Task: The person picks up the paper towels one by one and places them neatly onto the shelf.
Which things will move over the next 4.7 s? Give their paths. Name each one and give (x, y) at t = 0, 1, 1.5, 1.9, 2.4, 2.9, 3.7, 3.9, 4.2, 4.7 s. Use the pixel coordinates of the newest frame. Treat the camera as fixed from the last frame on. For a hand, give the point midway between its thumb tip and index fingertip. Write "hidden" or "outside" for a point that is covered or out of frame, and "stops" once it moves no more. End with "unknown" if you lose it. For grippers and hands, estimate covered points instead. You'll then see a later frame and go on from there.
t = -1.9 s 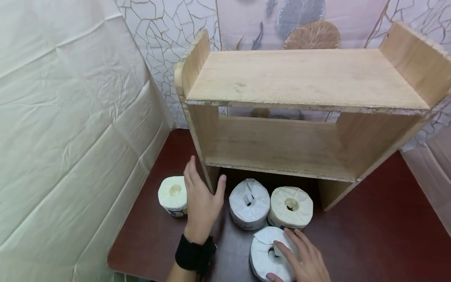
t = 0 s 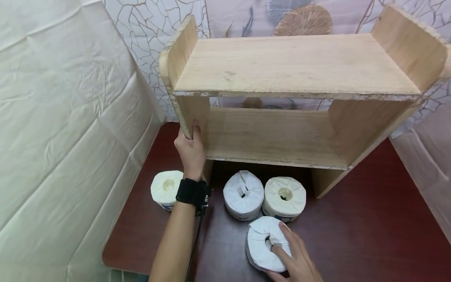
white wrapped paper roll with black print: (268, 246) (275, 246) (281, 237) (288, 225) (297, 213) (311, 199) (332, 171) (335, 158) (331, 147) (321, 138)
right hand: (273, 258) (280, 260) (288, 252) (297, 241) (306, 230) (322, 213) (346, 183) (349, 170) (341, 157) (331, 144)

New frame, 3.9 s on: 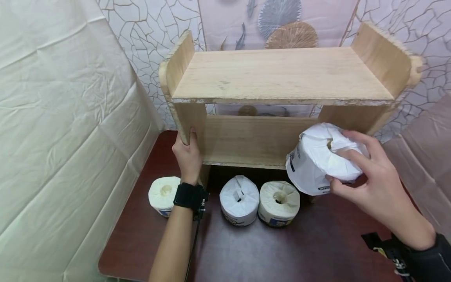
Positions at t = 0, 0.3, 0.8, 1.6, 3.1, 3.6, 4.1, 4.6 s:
white wrapped paper roll with black print: (323, 159) (318, 149) (310, 141) (307, 139) stops
right hand: (336, 170) (328, 158) (319, 146) (311, 137) (305, 139) stops

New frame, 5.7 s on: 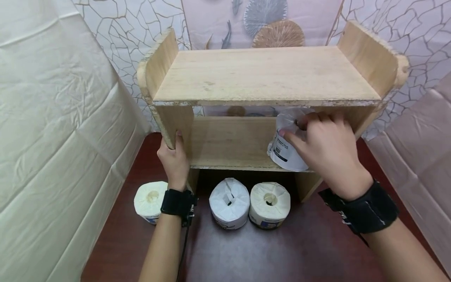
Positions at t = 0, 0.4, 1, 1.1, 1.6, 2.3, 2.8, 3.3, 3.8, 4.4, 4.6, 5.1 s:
right hand: (296, 136) (288, 135) (287, 136) (287, 137) (295, 134) (302, 132) (305, 135) (302, 135) (303, 134) (295, 122) (290, 122) (286, 130)

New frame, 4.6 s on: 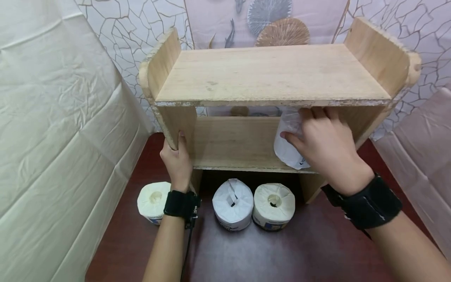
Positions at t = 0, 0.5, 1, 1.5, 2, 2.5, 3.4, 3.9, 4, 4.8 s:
right hand: (295, 122) (291, 130) (291, 130) (295, 129) (296, 130) (298, 133) (304, 134) stops

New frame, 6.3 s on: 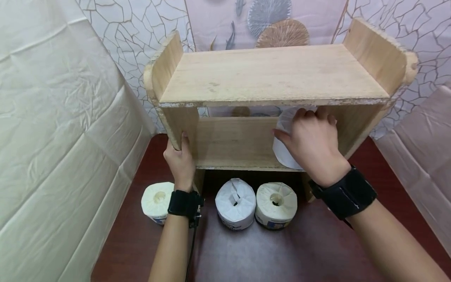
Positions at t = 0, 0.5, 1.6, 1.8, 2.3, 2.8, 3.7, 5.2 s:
right hand: (291, 131) (286, 134) (300, 131) (302, 128) (307, 131) (310, 135) (304, 133) (304, 129)

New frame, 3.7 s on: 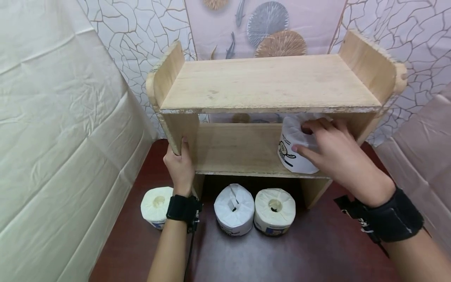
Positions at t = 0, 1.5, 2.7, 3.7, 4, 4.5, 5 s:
right hand: (301, 139) (300, 135) (303, 133) (309, 137) (307, 137) (311, 138) (323, 138)

